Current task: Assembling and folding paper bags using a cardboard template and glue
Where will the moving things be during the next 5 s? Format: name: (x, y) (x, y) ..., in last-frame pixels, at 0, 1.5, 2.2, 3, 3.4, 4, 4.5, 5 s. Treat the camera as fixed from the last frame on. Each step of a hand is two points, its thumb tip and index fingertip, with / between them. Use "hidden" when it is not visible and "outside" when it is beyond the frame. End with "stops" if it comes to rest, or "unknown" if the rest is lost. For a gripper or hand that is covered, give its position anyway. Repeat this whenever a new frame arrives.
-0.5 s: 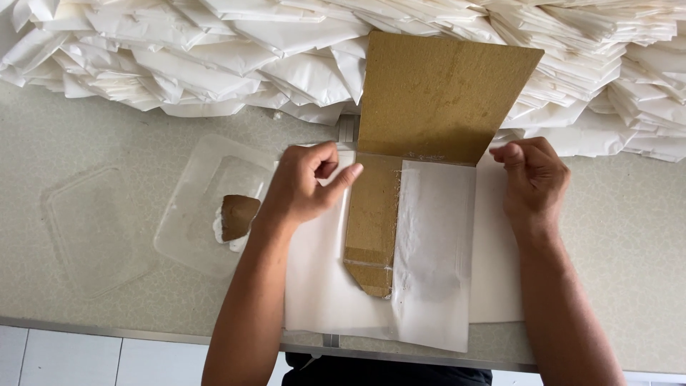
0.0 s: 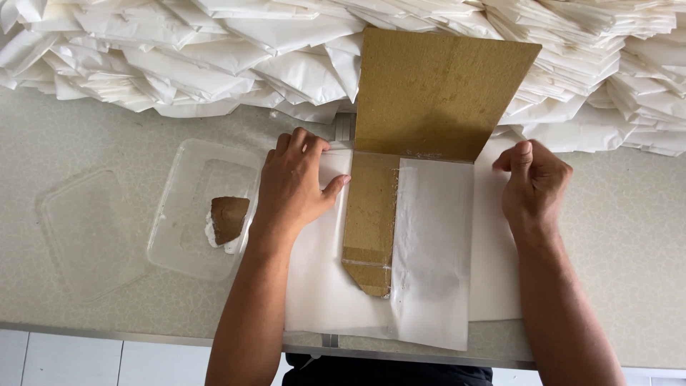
left hand: (345, 179)/(325, 152) (305, 177)/(303, 149) (299, 172)/(293, 147) (296, 164)/(288, 140) (317, 161)/(308, 139) (399, 179)/(405, 155) (398, 176)/(400, 154) (398, 180)/(398, 161)
right hand: (526, 140)/(496, 170) (479, 151)/(482, 152) (476, 149)/(472, 144) (477, 153)/(476, 149) (447, 175)/(474, 147) (446, 176)/(467, 149) stops

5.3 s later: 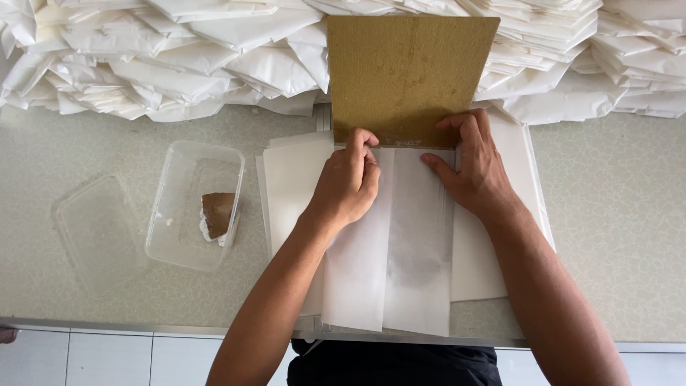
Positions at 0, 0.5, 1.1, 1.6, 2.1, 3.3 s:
left hand: (369, 165)/(375, 146) (359, 186)/(377, 169) (373, 212)/(387, 193) (369, 204)/(387, 177) (379, 304)/(385, 270) (398, 320)/(401, 216)

